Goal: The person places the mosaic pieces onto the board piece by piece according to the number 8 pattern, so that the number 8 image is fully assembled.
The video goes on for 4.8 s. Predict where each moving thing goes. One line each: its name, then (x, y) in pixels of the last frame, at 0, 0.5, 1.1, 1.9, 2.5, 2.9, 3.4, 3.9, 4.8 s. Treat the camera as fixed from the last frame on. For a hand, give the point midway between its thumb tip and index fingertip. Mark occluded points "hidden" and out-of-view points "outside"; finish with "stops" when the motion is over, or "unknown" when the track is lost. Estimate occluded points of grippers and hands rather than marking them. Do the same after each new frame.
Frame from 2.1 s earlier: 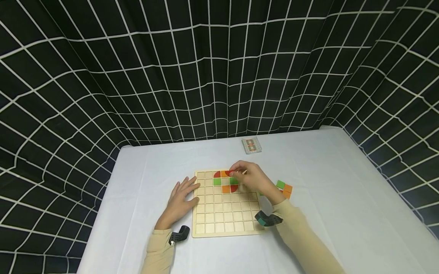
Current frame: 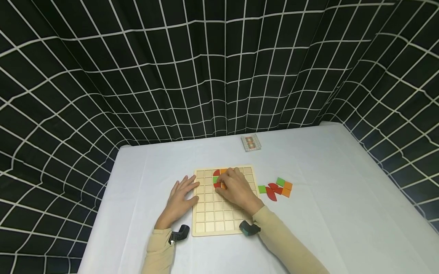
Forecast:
right hand: (221, 187) (222, 189) (225, 186) (248, 166) (278, 168) (289, 173) (283, 181) (277, 186) (276, 182)

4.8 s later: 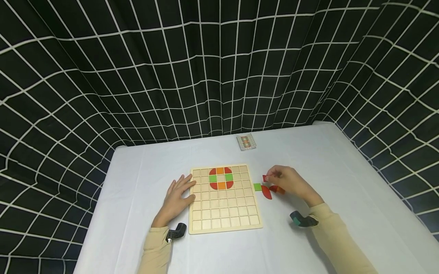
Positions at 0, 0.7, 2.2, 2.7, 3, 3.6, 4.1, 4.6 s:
red quarter-circle tile: (266, 178) (251, 174) (231, 193) stops
right hand: (270, 179) (256, 175) (236, 191) (236, 193) (235, 192) (244, 177) (267, 168) (277, 169)

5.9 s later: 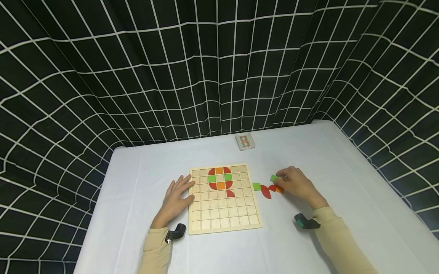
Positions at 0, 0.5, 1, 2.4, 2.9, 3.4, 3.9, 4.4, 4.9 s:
orange square tile: hidden hidden hidden (280, 183) (270, 175) (248, 169) (233, 171) (227, 177) (223, 185)
right hand: (280, 178) (280, 180) (281, 180) (284, 183) (273, 176) (253, 168) (236, 170) (229, 175) (226, 182)

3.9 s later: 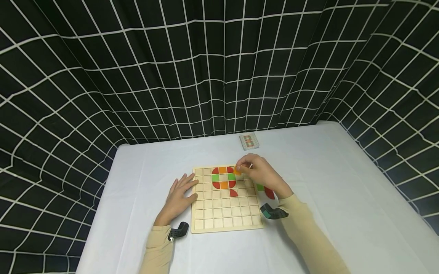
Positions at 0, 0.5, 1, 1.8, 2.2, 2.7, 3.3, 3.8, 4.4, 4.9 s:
orange square tile: (237, 171) (231, 177) (227, 184) (225, 193) stops
red quarter-circle tile: (268, 190) (268, 190) (268, 190) (268, 190) (268, 190) (268, 190) hidden hidden (264, 171) (260, 173)
right hand: (240, 170) (233, 175) (230, 182) (228, 189) (228, 191) (227, 189) (248, 175) (268, 182) (267, 177) (262, 174)

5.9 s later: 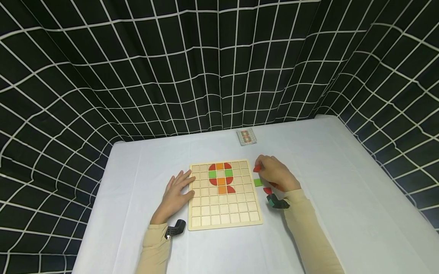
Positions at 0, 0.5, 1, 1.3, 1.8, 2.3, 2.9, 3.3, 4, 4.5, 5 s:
red quarter-circle tile: (257, 168) (250, 166) (237, 165) (227, 169) (215, 178) (213, 185) (213, 191) stops
right hand: (264, 170) (255, 166) (244, 164) (233, 168) (221, 175) (219, 182) (218, 187) (219, 187) (217, 191) (228, 180) (250, 169)

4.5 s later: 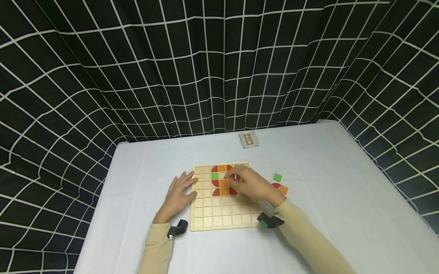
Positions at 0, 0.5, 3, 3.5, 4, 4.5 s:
green square tile: (277, 177) hidden (277, 177) (262, 172) (245, 180) (238, 193)
right hand: (231, 181) (253, 171) (280, 177) (266, 172) (251, 180) (243, 191)

